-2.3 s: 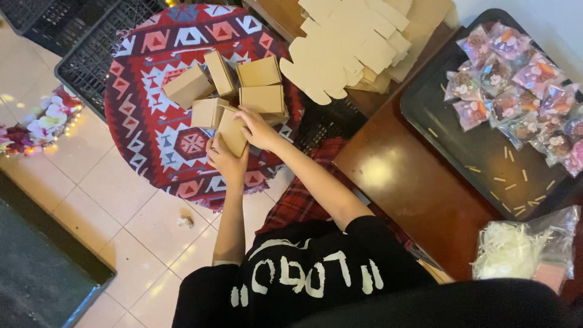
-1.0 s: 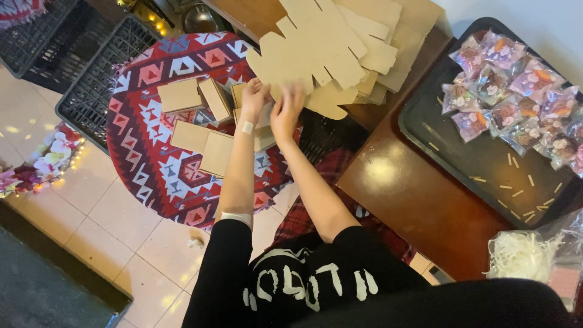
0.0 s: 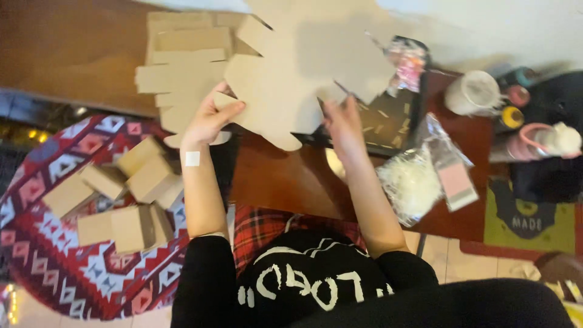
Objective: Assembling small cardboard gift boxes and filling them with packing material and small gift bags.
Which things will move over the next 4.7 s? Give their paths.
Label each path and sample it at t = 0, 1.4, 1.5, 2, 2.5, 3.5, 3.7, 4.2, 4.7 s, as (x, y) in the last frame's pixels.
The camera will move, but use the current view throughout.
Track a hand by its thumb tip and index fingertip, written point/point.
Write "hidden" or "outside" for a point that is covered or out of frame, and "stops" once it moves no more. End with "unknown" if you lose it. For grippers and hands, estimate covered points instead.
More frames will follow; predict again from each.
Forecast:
die-cut cardboard box blank: (301, 68) (330, 107) (330, 107) (326, 100) (329, 105) (325, 116) (326, 115) (316, 122) (315, 120)
left hand: (241, 105)/(239, 76) (306, 100)/(307, 96) (306, 98)/(307, 94) (299, 94)/(296, 85) (299, 93)/(299, 93) (287, 84)/(298, 74) (290, 94)/(303, 76) (297, 100)/(303, 81) (301, 99)/(293, 75)
right hand: (329, 101)/(328, 89) (371, 100)/(366, 97) (373, 99)/(367, 96) (378, 99)/(382, 82) (399, 95)/(390, 74) (366, 104)/(377, 88) (365, 103)/(377, 86) (352, 107)/(363, 94) (363, 98)/(362, 100)

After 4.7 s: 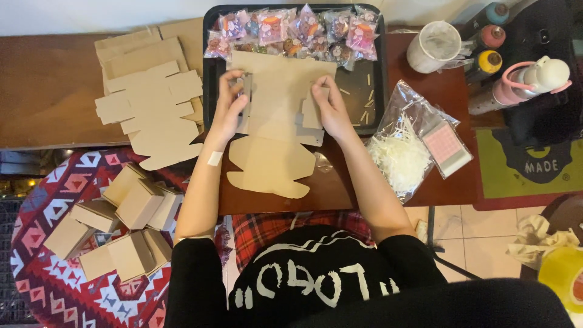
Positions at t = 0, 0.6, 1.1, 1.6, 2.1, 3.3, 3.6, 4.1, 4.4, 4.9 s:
die-cut cardboard box blank: (274, 118) (279, 126) (279, 120) (280, 127) (284, 128) (284, 109) (266, 97) (279, 98) (289, 105) (292, 116)
left hand: (252, 101)/(242, 78) (254, 105)/(243, 84) (244, 93)/(220, 60) (252, 98)/(239, 67) (250, 102)/(239, 81) (248, 103)/(254, 97) (233, 95)/(235, 87) (236, 91)/(235, 81) (255, 99)/(254, 82) (249, 127)/(240, 81)
right hand: (313, 88)/(314, 90) (315, 89)/(316, 92) (325, 85)/(334, 64) (314, 99)/(315, 72) (326, 94)/(317, 77) (354, 77)/(346, 60) (328, 93)/(320, 77) (329, 101)/(299, 98) (299, 119)/(296, 111) (305, 121)/(300, 123)

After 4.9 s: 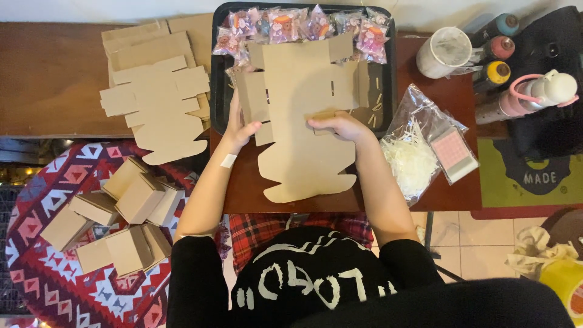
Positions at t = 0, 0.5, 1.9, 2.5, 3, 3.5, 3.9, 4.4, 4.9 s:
die-cut cardboard box blank: (300, 115) (299, 119) (287, 87) (290, 92) (293, 103) (289, 110) (281, 113) (285, 120) (275, 109)
left hand: (258, 125)/(249, 77) (262, 125)/(241, 81) (242, 91)/(233, 64) (246, 94)/(266, 88) (273, 118)/(275, 97) (277, 128)/(271, 88) (245, 119)/(268, 110) (263, 126)/(275, 105) (239, 100)/(261, 94)
right hand: (313, 121)/(307, 123) (310, 120)/(303, 121) (346, 90)/(329, 79) (334, 87)/(347, 76) (341, 86)/(338, 79) (311, 96)/(312, 78) (351, 88)/(357, 53) (332, 103)/(326, 82) (295, 165)/(283, 98)

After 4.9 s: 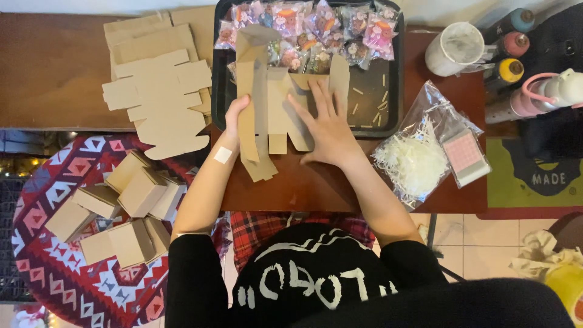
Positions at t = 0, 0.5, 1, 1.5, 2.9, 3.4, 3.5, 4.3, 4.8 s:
die-cut cardboard box blank: (281, 105) (281, 105) (283, 105) (281, 98) (259, 80) (269, 83) (276, 84) (292, 82) (292, 71)
left hand: (244, 95)/(267, 89) (246, 92)/(269, 93) (256, 102)/(275, 106) (252, 97)/(273, 99) (209, 83)/(230, 72) (220, 92)/(242, 81) (232, 100)/(254, 88) (238, 84)/(222, 55) (238, 87)/(223, 65)
right hand: (300, 162)/(290, 94) (312, 152)/(298, 108) (305, 135)/(306, 89) (298, 120)/(311, 74) (327, 106)/(325, 91) (330, 90)/(341, 86) (336, 81)/(350, 67) (359, 71)/(383, 48) (331, 84)/(326, 72)

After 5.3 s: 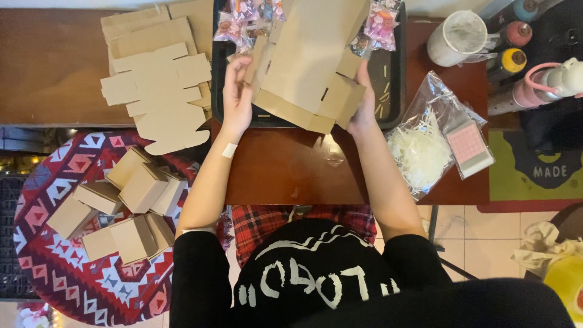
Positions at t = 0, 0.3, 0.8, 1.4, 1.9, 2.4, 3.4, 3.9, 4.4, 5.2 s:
die-cut cardboard box blank: (305, 62) (297, 71) (278, 98) (293, 69) (284, 73) (294, 88) (296, 94) (295, 95) (297, 100) (297, 107)
left hand: (252, 84)/(248, 61) (253, 80)/(243, 57) (233, 77)/(230, 69) (286, 137)/(232, 44) (285, 113)/(223, 52) (284, 127)/(261, 57) (279, 129)/(261, 63) (286, 131)/(272, 78) (262, 87)/(266, 93) (280, 102)/(285, 92)
right hand: (367, 61)/(339, 52) (327, 84)/(333, 55) (312, 111)/(304, 86) (325, 88)/(321, 68) (310, 102)/(308, 80) (319, 130)/(325, 64) (313, 123)/(329, 69) (315, 126)/(320, 71) (316, 127)/(313, 82) (320, 122)/(307, 85)

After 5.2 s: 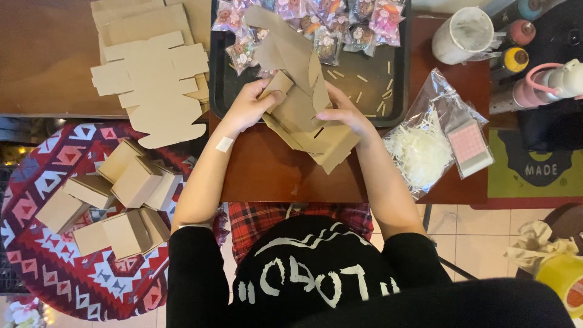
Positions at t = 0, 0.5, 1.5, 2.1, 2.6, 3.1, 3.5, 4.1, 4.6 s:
die-cut cardboard box blank: (297, 100) (296, 96) (290, 83) (304, 80) (302, 79) (312, 85) (308, 80) (308, 71) (330, 63)
left hand: (280, 95)/(285, 85) (273, 96)/(275, 73) (253, 71)/(250, 62) (302, 124)/(271, 53) (294, 108)/(264, 57) (305, 120)/(284, 68) (303, 114)/(277, 60) (282, 81)/(272, 57) (302, 104)/(284, 54)
right hand: (321, 116)/(308, 77) (327, 101)/(303, 74) (353, 72)/(318, 64) (346, 72)/(346, 55) (318, 83)/(324, 61) (327, 85)/(333, 72) (324, 92)/(331, 68) (341, 71)/(356, 47) (351, 87)/(363, 64)

